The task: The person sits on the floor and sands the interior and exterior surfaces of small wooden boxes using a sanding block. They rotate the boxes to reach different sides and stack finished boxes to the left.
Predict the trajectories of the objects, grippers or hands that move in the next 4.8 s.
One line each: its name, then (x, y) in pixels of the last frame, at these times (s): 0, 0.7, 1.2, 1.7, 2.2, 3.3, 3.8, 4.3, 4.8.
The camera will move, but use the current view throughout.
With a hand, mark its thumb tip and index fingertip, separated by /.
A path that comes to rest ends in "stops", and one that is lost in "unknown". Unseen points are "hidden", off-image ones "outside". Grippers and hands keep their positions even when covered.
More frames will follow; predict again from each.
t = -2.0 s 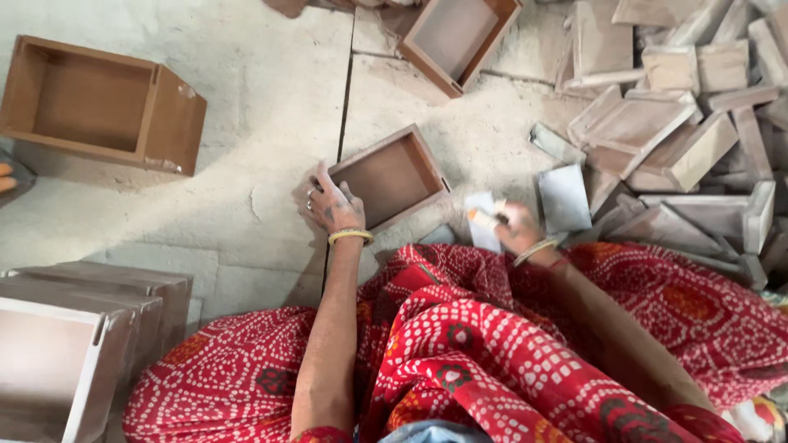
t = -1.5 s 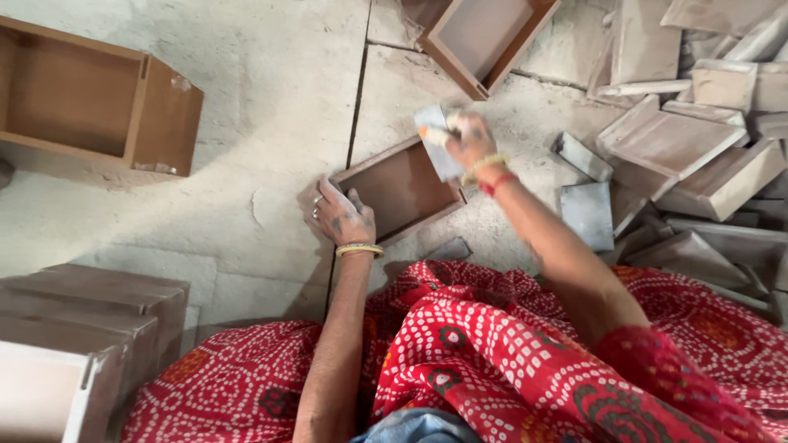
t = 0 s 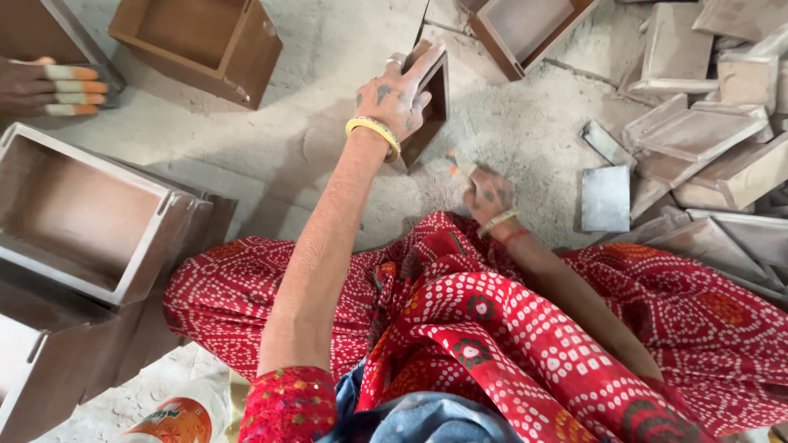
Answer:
small shallow wooden box: (421, 105) (432, 96) (430, 96) (437, 95) (430, 93) (431, 92) (427, 111) (406, 108) (411, 112)
flat grey sanding block: (458, 166) (435, 153) (426, 162) (443, 144) (421, 163) (424, 158) (416, 166) (386, 177) (428, 119)
left hand: (420, 97)/(437, 43) (429, 98)/(443, 42) (431, 105)/(447, 48) (433, 102)/(447, 46) (429, 102)/(440, 47) (435, 103)/(444, 48) (435, 154)/(383, 108) (410, 113)/(371, 82) (419, 135)/(384, 90)
right hand: (470, 184)/(460, 161) (445, 171)/(439, 157) (452, 175)/(441, 166) (454, 179)/(447, 163) (456, 181)/(436, 174) (444, 197)/(439, 186) (428, 182)/(425, 177) (403, 191)/(392, 178) (451, 155)/(424, 139)

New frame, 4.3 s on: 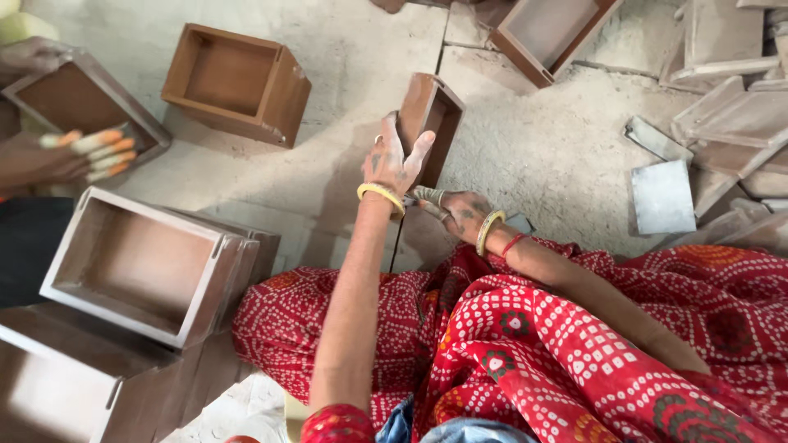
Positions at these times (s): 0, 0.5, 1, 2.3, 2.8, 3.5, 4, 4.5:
small shallow wooden box: (430, 129) (435, 132) (433, 135) (441, 132) (438, 132) (441, 129) (436, 143) (409, 148)
flat grey sanding block: (416, 197) (452, 136) (452, 138) (456, 140) (453, 134) (429, 198) (432, 196) (408, 204)
left hand: (434, 134)/(393, 108) (445, 153)/(406, 113) (444, 155)/(405, 116) (449, 162)/(412, 117) (448, 158)/(409, 114) (448, 162)/(411, 119) (443, 202)/(394, 165) (430, 137)/(371, 115)
right hand: (434, 210)/(422, 198) (479, 168)/(450, 156) (480, 163)/(457, 148) (479, 171)/(468, 166) (460, 146)/(448, 132) (461, 215)/(447, 200) (437, 213)/(429, 207) (440, 228)/(430, 211)

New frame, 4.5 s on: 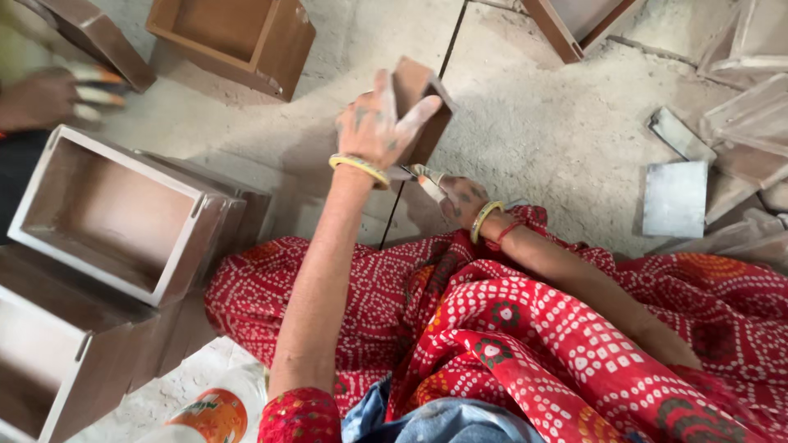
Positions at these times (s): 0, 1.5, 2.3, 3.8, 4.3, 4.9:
small shallow wooden box: (416, 113) (421, 106) (430, 103) (430, 105) (433, 100) (429, 106)
flat grey sanding block: (409, 172) (435, 146) (421, 164) (444, 133) (435, 142) (437, 155)
left hand: (440, 104)/(379, 71) (442, 103)/(395, 80) (450, 101)/(407, 74) (449, 104)/(407, 79) (440, 140)/(389, 85) (437, 159)/(406, 142)
right hand: (439, 201)/(430, 182) (471, 192)/(459, 177) (440, 189)/(438, 169) (463, 153)/(459, 138) (452, 183)/(435, 166) (467, 176)/(466, 172)

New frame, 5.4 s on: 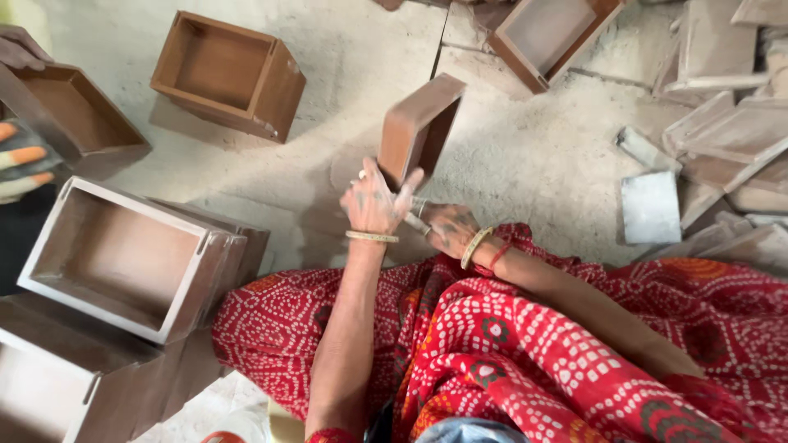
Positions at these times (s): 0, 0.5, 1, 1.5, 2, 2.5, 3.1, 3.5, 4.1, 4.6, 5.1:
small shallow wooden box: (421, 133) (406, 151) (405, 150) (410, 147) (413, 144) (413, 145) (407, 153) (411, 147) (413, 147) stops
flat grey sanding block: (411, 209) (401, 217) (423, 174) (426, 202) (417, 208) (418, 216) (428, 147) (426, 197) (419, 217) (419, 203) (419, 219)
left hand: (419, 176)/(376, 171) (416, 164)/(366, 153) (418, 157)/(372, 149) (423, 157)/(378, 157) (430, 156)/(385, 153) (427, 156)/(384, 157) (419, 157)/(378, 157) (423, 157)/(378, 155) (426, 162)/(381, 158) (424, 164)/(383, 162) (428, 161)/(387, 161)
right hand: (426, 232)/(417, 221) (429, 245)/(421, 232) (444, 200)/(418, 189) (435, 212)/(429, 208) (453, 199)/(444, 193) (449, 241)/(433, 235) (462, 162)/(432, 153) (446, 219)/(442, 215) (442, 246)/(432, 237) (443, 229)/(435, 222) (452, 226)/(445, 221)

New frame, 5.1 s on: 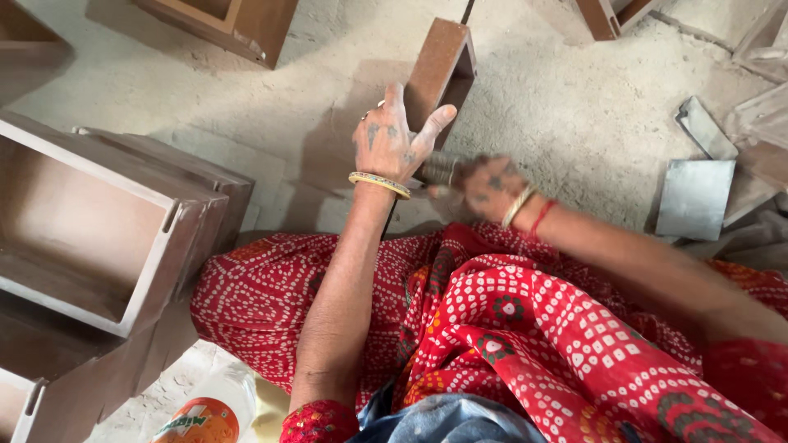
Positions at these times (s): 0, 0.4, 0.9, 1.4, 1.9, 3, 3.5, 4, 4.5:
small shallow wooden box: (440, 89) (435, 93) (431, 84) (431, 109) (444, 105) (449, 96) (449, 100) (447, 97) (457, 91)
flat grey sanding block: (425, 172) (455, 120) (425, 149) (407, 178) (441, 143) (446, 155) (450, 156) (470, 107) (445, 149)
left hand: (452, 110)/(399, 102) (447, 108)/(395, 99) (446, 108)/(393, 89) (428, 127)/(388, 87) (437, 94)/(383, 35) (470, 113)/(423, 28) (469, 122)/(425, 34) (461, 109)/(413, 23) (467, 107)/(425, 27)
right hand: (461, 185)/(454, 177) (479, 136)/(458, 126) (453, 170)/(447, 158) (434, 203)/(424, 187) (463, 175)/(460, 154) (486, 183)/(464, 170) (486, 197)/(475, 187) (498, 143)/(466, 129) (476, 183)/(466, 172)

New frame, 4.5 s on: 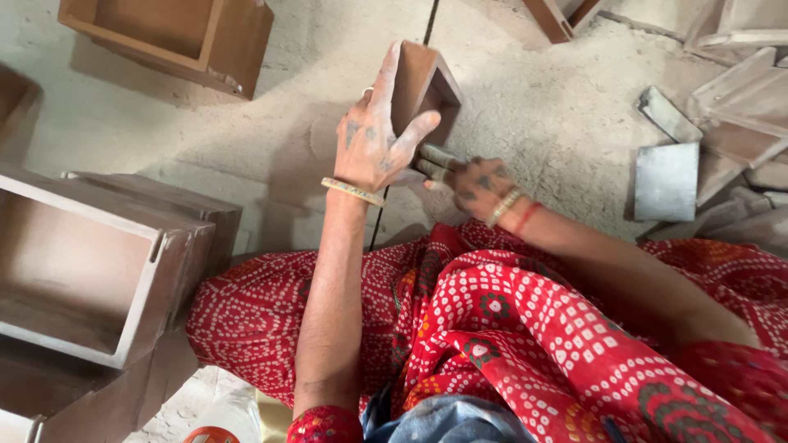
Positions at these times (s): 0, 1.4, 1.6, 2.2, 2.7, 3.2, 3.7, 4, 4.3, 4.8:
small shallow wooden box: (424, 101) (417, 102) (421, 117) (439, 124) (444, 128) (444, 128) (444, 130) (444, 132) (444, 121) (437, 107)
flat grey sanding block: (425, 158) (440, 155) (489, 129) (476, 118) (471, 104) (496, 130) (484, 49) (486, 55) (489, 112) (532, 160)
left hand: (436, 115)/(387, 45) (395, 105)/(371, 88) (406, 112)/(382, 103) (419, 143)/(389, 115) (421, 149)/(392, 117) (419, 149)/(391, 115) (418, 155)/(392, 118) (420, 156)/(394, 122) (421, 140)/(387, 105) (451, 171)/(466, 159)
right hand: (458, 187)/(449, 178) (468, 174)/(455, 161) (503, 147)/(492, 145) (496, 164)/(493, 143) (489, 139)/(478, 116) (489, 132)/(495, 118) (479, 58)/(481, 59) (480, 59)/(487, 61) (480, 113)/(487, 117) (523, 177)/(534, 175)

